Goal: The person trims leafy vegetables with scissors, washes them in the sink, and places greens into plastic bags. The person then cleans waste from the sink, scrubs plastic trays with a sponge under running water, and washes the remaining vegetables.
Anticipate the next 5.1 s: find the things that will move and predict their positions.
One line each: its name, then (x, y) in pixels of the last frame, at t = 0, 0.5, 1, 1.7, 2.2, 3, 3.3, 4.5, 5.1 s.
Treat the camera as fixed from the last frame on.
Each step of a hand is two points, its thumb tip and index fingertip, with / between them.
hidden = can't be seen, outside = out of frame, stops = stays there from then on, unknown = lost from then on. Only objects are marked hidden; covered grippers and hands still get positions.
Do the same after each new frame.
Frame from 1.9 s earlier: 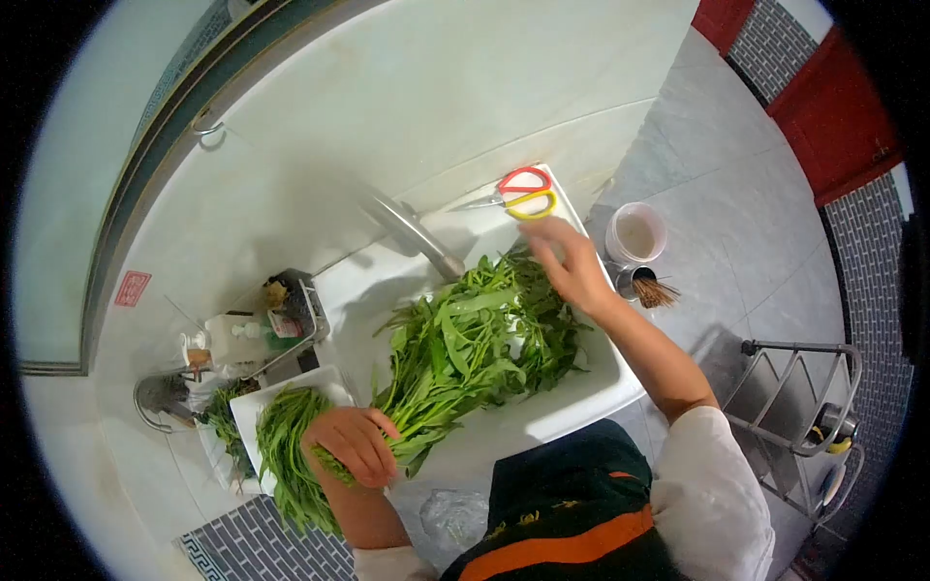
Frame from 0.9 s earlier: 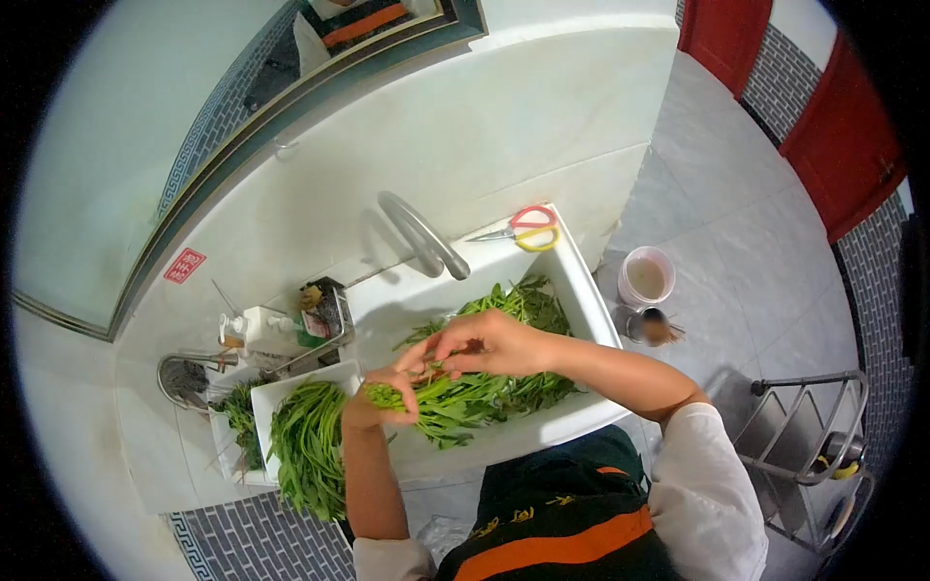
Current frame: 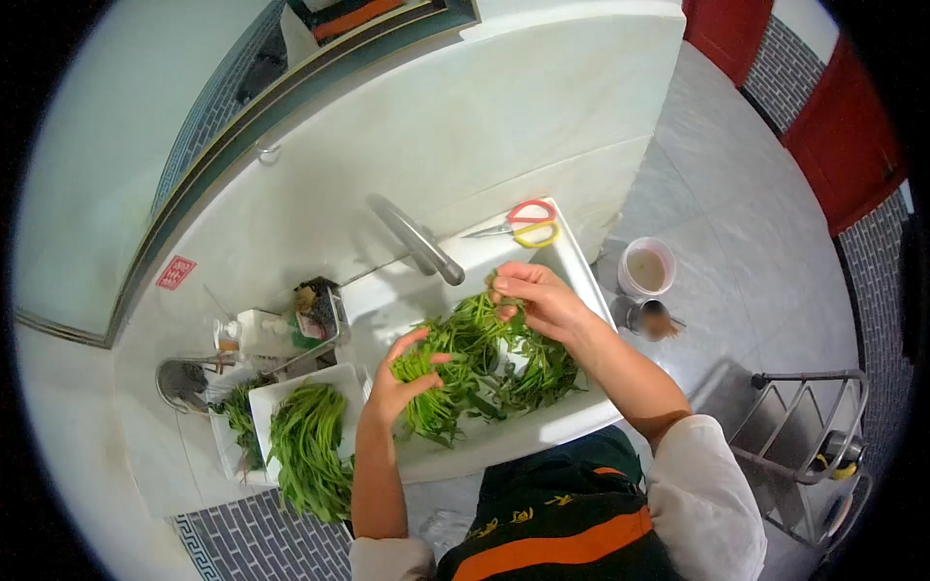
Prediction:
bunch of long leafy greens: (432, 385) (447, 372) (468, 357) (410, 408) (306, 446) (318, 448) stops
pile of leaf and stem trimmings: (516, 349) (516, 349) (516, 349) (516, 349) (516, 349) (516, 349) (516, 349) (484, 349) (519, 390)
left hand: (436, 378)/(429, 339) (399, 319)/(401, 310) (399, 306)/(414, 300) (370, 362)/(362, 349) (288, 413)/(292, 392) (324, 508)/(310, 501) (323, 528)/(314, 526) (427, 347)/(407, 342) (492, 402)/(486, 391)
right hand: (497, 286)/(492, 290) (458, 391)/(439, 336) (481, 330)/(469, 342) (414, 401)/(424, 374) (507, 349)/(514, 336) (314, 420)/(305, 406) (286, 447)/(269, 438) (496, 301)/(504, 281) (501, 364)/(504, 361)

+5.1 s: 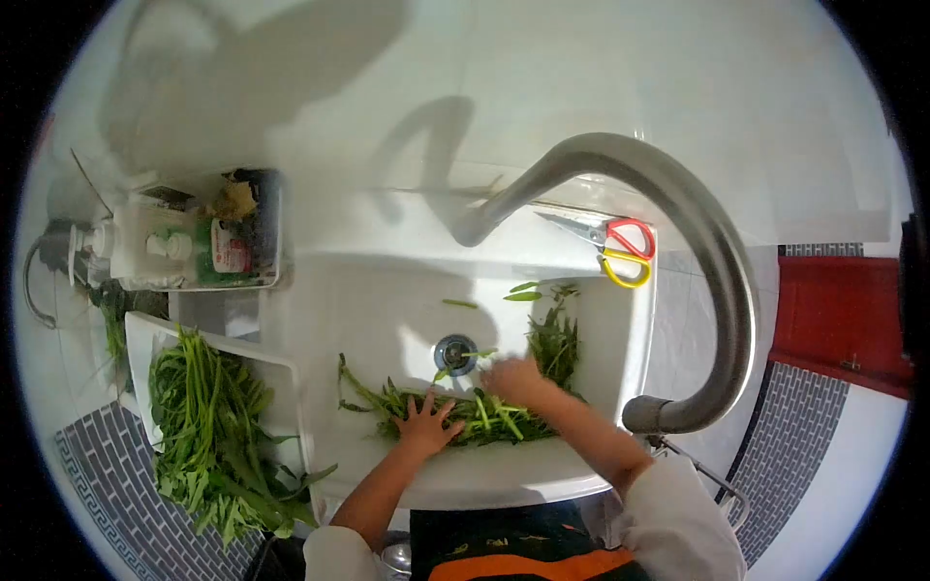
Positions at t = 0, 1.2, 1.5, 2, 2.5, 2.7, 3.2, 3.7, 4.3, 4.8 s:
pile of leaf and stem trimmings: (487, 410) (500, 407) (505, 409) (493, 402) (522, 407) (436, 526) (376, 539) (346, 416) (329, 408) (319, 421)
large clear plastic bag: (282, 403) (282, 403) (282, 403) (282, 403) (282, 403) (282, 403) (282, 403) (282, 403) (307, 411) (335, 397)
left hand: (459, 423)/(448, 399) (486, 401)/(466, 388) (477, 378)/(491, 388) (483, 382)/(486, 385) (447, 545)/(429, 520) (359, 571)/(343, 556) (326, 509)/(318, 499) (323, 401)/(323, 397) (306, 434)/(288, 423) (304, 443)/(293, 442)
right hand: (488, 385)/(489, 377) (513, 391)/(536, 375) (491, 410)/(510, 380) (478, 427)/(496, 381) (521, 418)/(520, 385) (438, 550)/(438, 501) (368, 552)/(377, 523) (348, 420)/(344, 402) (322, 397)/(318, 392) (316, 418)/(327, 401)

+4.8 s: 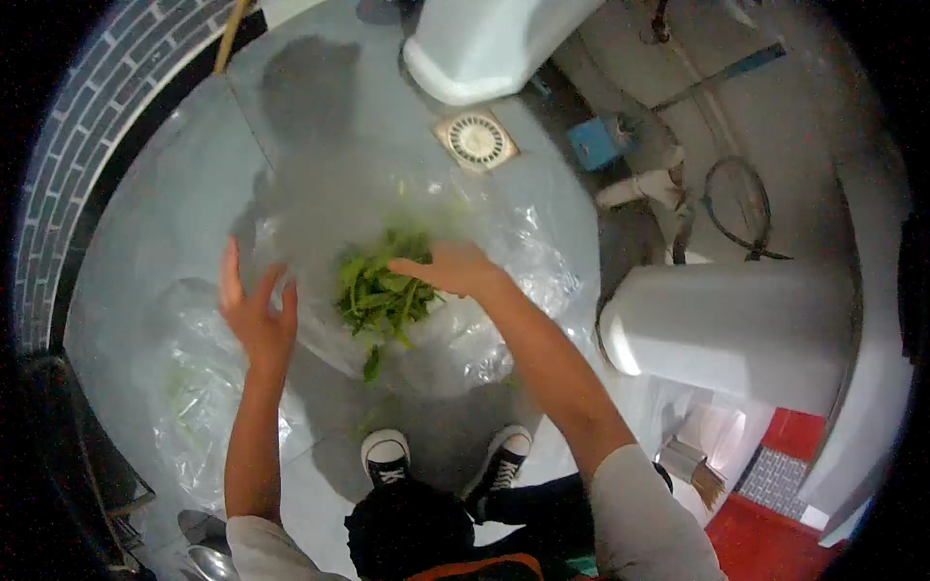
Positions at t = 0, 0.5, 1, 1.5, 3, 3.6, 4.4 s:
large clear plastic bag: (429, 283) (429, 283) (429, 283) (429, 283) (476, 292) (518, 311) (646, 346)
crumpled clear plastic bag with green bits: (208, 392) (208, 392) (208, 392) (208, 392) (438, 234) (429, 286) (523, 320)
left hand: (288, 293)/(270, 263) (382, 371)/(392, 352) (380, 417)/(372, 400) (354, 395)/(326, 365) (435, 333)/(441, 308) (425, 366)/(434, 334) (539, 374)/(551, 368)
right hand: (398, 272)/(439, 266) (536, 356)/(547, 346) (493, 401)/(498, 393) (452, 316)/(451, 280) (550, 324)/(564, 325) (661, 363)/(653, 358) (818, 373)/(824, 358)

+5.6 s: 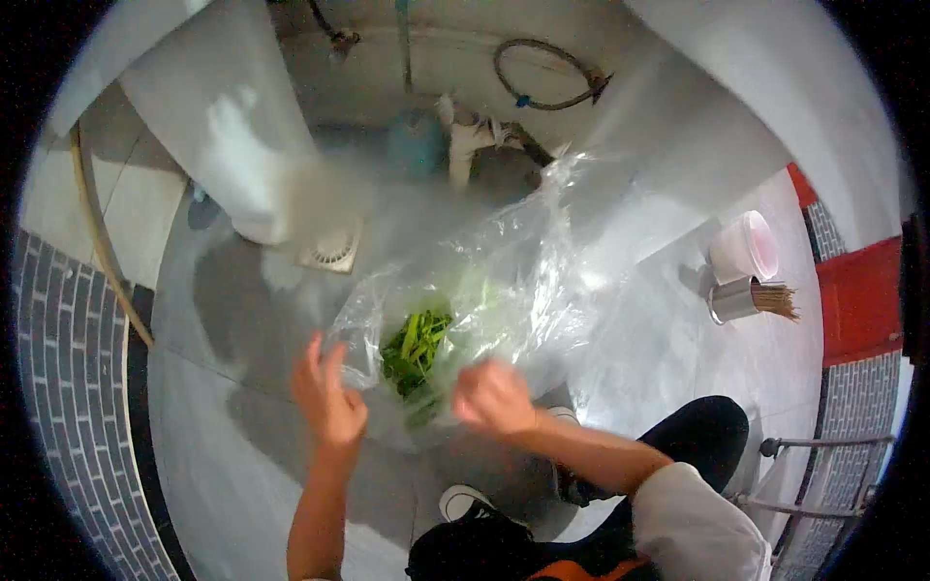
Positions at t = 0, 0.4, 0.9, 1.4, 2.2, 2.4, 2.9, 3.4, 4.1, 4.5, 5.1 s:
large clear plastic bag: (472, 320) (477, 318) (760, 215) stops
small handful of green stems: hidden hidden (801, 125) (801, 125) (834, 160) (834, 145) (834, 145) (834, 145) (834, 145) (834, 145) (826, 138)
round metal drain strainer: hidden hidden (764, 82) (764, 82) (756, 78) (740, 98) (746, 98) (740, 103) (811, 150) (751, 90) (748, 90)
left hand: (347, 381)/(345, 350) (395, 384)/(386, 347) (618, 553)/(630, 466) unknown
right hand: (459, 401)/(455, 390) (550, 337)/(535, 326) (597, 484)/(540, 435) (831, 94)/(825, 92) (776, 94)/(764, 84) (755, 107)/(749, 104) (772, 111)/(751, 104) (767, 117)/(758, 114) (819, 139)/(810, 154) (781, 104)/(770, 98) (811, 124)/(790, 96)

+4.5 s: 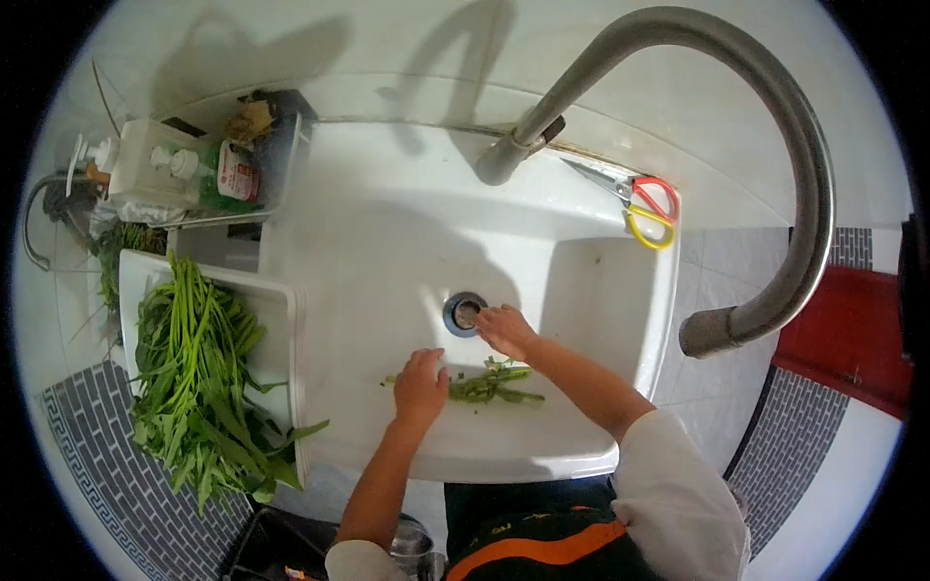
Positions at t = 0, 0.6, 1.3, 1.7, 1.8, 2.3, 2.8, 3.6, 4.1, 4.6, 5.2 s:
small handful of green stems: (487, 386) (453, 392) (515, 396) (517, 392) (517, 393) (506, 394) (506, 408) (379, 520) hidden hidden hidden
left hand: (442, 372)/(439, 353) (407, 375)/(391, 365) (446, 401)/(453, 382) (412, 422)/(412, 396) (414, 427)/(413, 400) (417, 431)/(413, 402) (421, 430)/(418, 403) (337, 540)/(323, 526) (352, 549)/(343, 541) (339, 533)/(328, 519) (372, 520)/(362, 504)
right hand: (482, 333)/(480, 322) (447, 382)/(425, 374) (568, 379)/(558, 366) (567, 398)/(562, 387) (565, 394)/(559, 382) (519, 405)/(517, 387) (512, 419)/(518, 407) (358, 514)/(363, 514) (361, 377)/(363, 378) (376, 485)/(367, 475) (500, 401)/(477, 390)

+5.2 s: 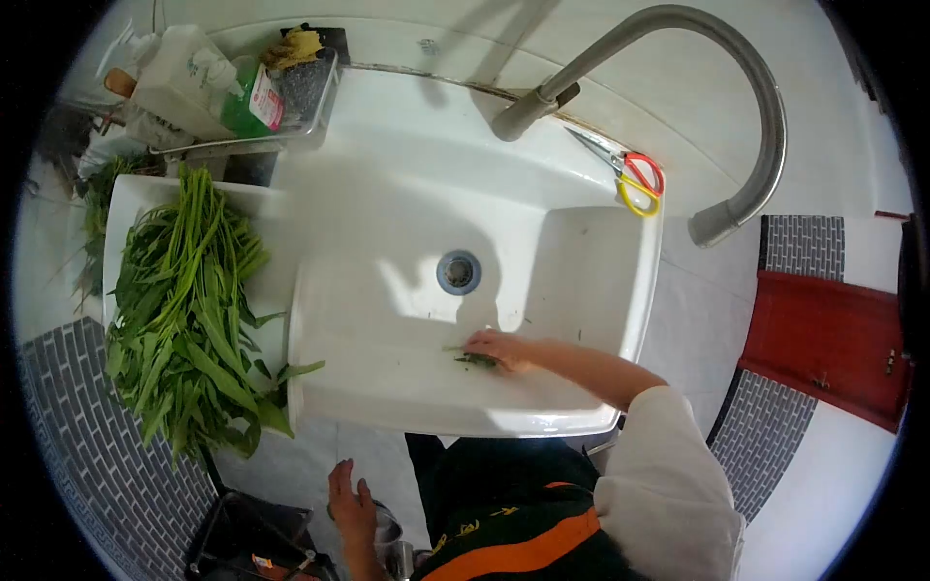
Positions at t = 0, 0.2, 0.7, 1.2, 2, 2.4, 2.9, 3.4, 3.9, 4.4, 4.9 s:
small clump of leaf scraps: (478, 359) (480, 357) (534, 342) hidden hidden hidden hidden hidden hidden hidden hidden
metal faucet lever: (565, 94) (565, 94) (565, 94) (565, 94) (563, 101) (567, 101) (563, 123) stops
single yellow-green leaf: hidden hidden hidden hidden hidden hidden hidden hidden (210, 275) (223, 188) (241, 489)
left hand: (359, 482)/(349, 465) (359, 490)/(349, 470) (349, 500)/(337, 483) (292, 522)/(281, 506) (220, 500)/(187, 489) (211, 260)/(161, 224) (192, 266)/(170, 199) (184, 312)/(181, 232) (179, 315)/(174, 303) (245, 304)/(210, 287) (100, 417)/(92, 413)
right hand: (489, 361)/(466, 349) (489, 364)/(462, 357) (531, 355)/(526, 345) (337, 414)/(323, 402) (587, 143)/(572, 108) (590, 126)/(571, 89) (494, 302)/(499, 303) (238, 317)/(236, 294) (221, 291)/(220, 280) (220, 213)/(234, 214) (254, 506)/(248, 495)

